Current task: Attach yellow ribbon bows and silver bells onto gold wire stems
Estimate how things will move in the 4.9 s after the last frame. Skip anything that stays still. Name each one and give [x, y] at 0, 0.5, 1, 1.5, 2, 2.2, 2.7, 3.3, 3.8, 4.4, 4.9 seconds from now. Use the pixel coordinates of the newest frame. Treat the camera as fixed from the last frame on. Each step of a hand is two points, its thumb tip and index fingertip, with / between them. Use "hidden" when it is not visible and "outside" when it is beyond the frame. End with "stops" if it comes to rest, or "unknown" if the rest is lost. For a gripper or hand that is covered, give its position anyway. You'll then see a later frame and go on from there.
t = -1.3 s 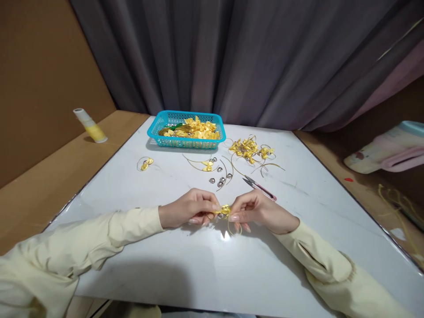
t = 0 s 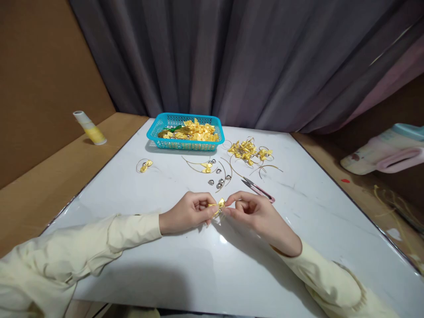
right hand: [223, 208]/[225, 208] [226, 217]/[223, 218] [228, 222]/[226, 226] [224, 213]/[221, 215] [224, 213]/[228, 228] [223, 214]/[227, 228] [225, 213]/[223, 223] [223, 217]/[226, 231] [220, 220]/[219, 234] [220, 222]/[220, 236] [220, 223]/[219, 236]

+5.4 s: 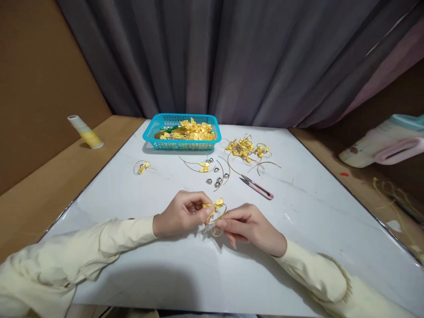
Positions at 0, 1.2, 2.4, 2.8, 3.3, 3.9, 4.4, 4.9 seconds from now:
right hand: [216, 223]/[215, 237] [229, 209]/[226, 206] [241, 200]/[247, 186] [245, 208]/[244, 200] [256, 203]/[253, 199] [258, 165]/[280, 150] [234, 171]/[233, 166] [215, 212]/[219, 219]

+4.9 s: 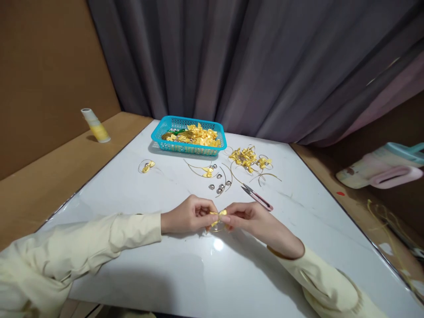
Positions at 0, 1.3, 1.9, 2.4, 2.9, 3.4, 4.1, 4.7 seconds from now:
yellow ribbon bow with gold wire and bell: [219, 216] [222, 216] [222, 215] [224, 207] [225, 204] stops
left hand: [221, 221]/[213, 224] [224, 215]/[218, 224] [226, 216]/[220, 223] [223, 209]/[218, 215] [223, 206]/[220, 215] [222, 205]/[220, 216] [221, 204]/[220, 215] [221, 202]/[219, 213]
right hand: [221, 218]/[222, 225] [228, 212]/[230, 216] [229, 212]/[229, 216] [277, 184]/[277, 162] [236, 212]/[229, 213] [231, 217]/[227, 227] [231, 217]/[227, 227] [229, 214]/[224, 223]

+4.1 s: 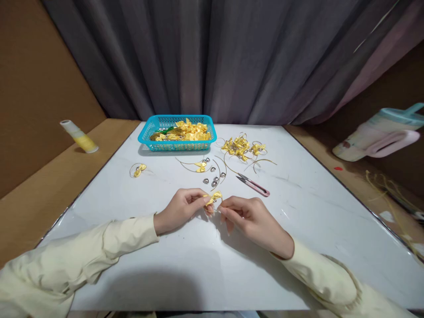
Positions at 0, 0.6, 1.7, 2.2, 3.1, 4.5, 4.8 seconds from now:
yellow ribbon bow with gold wire and bell: [215, 197] [215, 195] [216, 195] [215, 196] [214, 194] [212, 215] [213, 217]
left hand: [211, 197]/[212, 208] [211, 194]/[211, 206] [209, 195]/[210, 204] [211, 196]/[211, 206] [212, 194]/[211, 206] [210, 215]/[208, 223] [210, 220]/[207, 228]
right hand: [221, 209]/[219, 219] [219, 205]/[216, 215] [222, 207]/[216, 210] [223, 209]/[215, 211] [221, 205]/[218, 200] [218, 211]/[213, 190] [221, 215]/[210, 193]

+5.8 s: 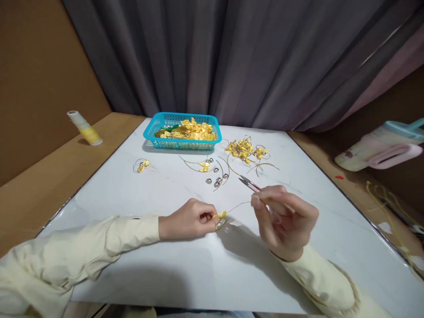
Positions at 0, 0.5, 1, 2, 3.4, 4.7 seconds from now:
yellow ribbon bow with gold wire and bell: [221, 216] [222, 218] [223, 219] [220, 214] [221, 207] [218, 201]
left hand: [214, 221]/[213, 228] [214, 222]/[211, 230] [219, 223]/[215, 229] [219, 216]/[214, 222] [218, 210]/[214, 218] [216, 203]/[213, 214]
right hand: [256, 204]/[271, 196] [259, 190]/[275, 179] [240, 185]/[238, 179] [223, 215]/[219, 215] [248, 185]/[235, 180] [246, 219]/[241, 226]

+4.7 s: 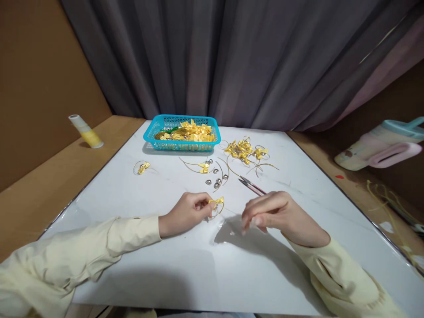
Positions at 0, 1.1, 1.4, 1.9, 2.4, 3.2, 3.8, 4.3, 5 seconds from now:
yellow ribbon bow with gold wire and bell: [217, 202] [221, 200] [222, 199] [223, 198] [221, 196] [219, 196] [221, 209] stops
left hand: [216, 204]/[212, 214] [218, 202]/[219, 210] [219, 203]/[220, 210] [221, 203]/[220, 210] [219, 201]/[218, 210] [218, 202]/[216, 208] [222, 212]/[221, 220] stops
right hand: [244, 219]/[240, 227] [219, 209]/[218, 222] [221, 210]/[222, 224] [224, 209]/[224, 222] [221, 209]/[219, 218] [227, 203]/[227, 207] [227, 204]/[224, 205] [232, 208]/[227, 213] [234, 212]/[226, 219]

